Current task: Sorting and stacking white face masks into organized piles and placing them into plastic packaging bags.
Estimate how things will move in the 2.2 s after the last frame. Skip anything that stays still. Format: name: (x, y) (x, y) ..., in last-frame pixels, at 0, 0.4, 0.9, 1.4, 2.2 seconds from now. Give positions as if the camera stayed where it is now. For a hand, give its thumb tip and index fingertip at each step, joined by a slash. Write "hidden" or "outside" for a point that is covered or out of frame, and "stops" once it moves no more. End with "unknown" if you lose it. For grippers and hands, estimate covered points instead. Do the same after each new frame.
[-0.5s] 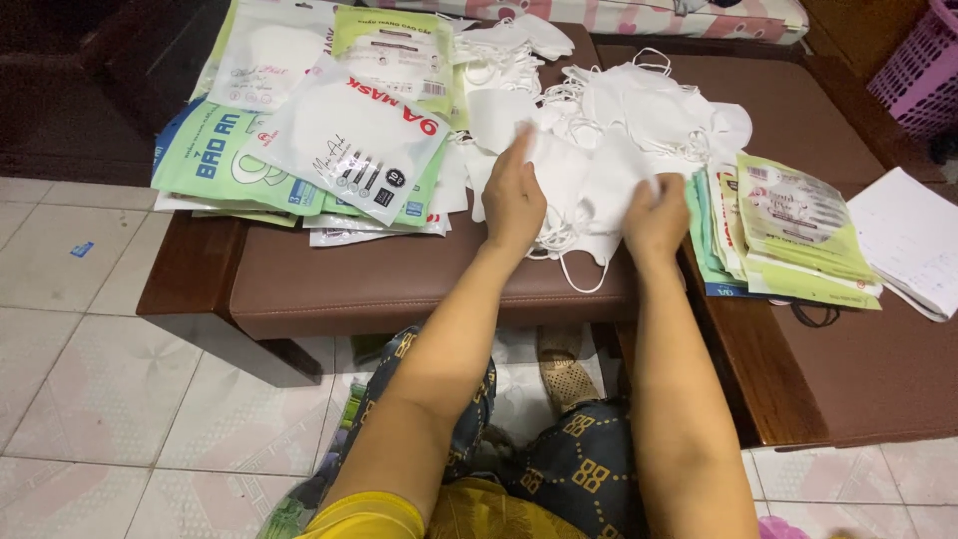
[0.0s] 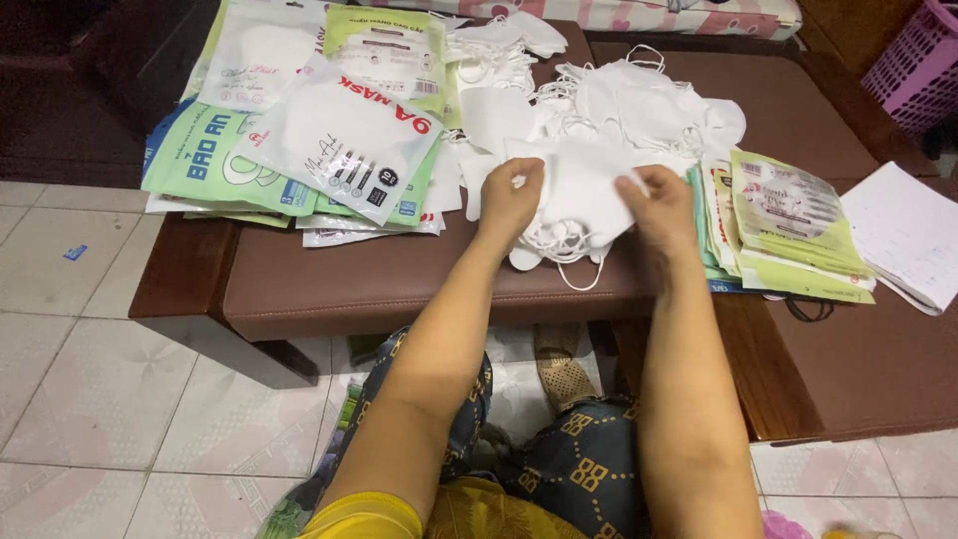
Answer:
stack of white face masks: (554, 202) (547, 189) (543, 182) (514, 153) (518, 159)
white face mask: (587, 180) (550, 171) hidden hidden hidden
left hand: (540, 169)/(542, 168) (529, 172)/(514, 155) (522, 169)/(515, 123) (489, 152)/(445, 114) (497, 159)/(493, 133)
right hand: (619, 176)/(627, 174) (613, 170)/(608, 171) (580, 211)/(578, 204) (565, 188)/(575, 167) (619, 195)/(627, 192)

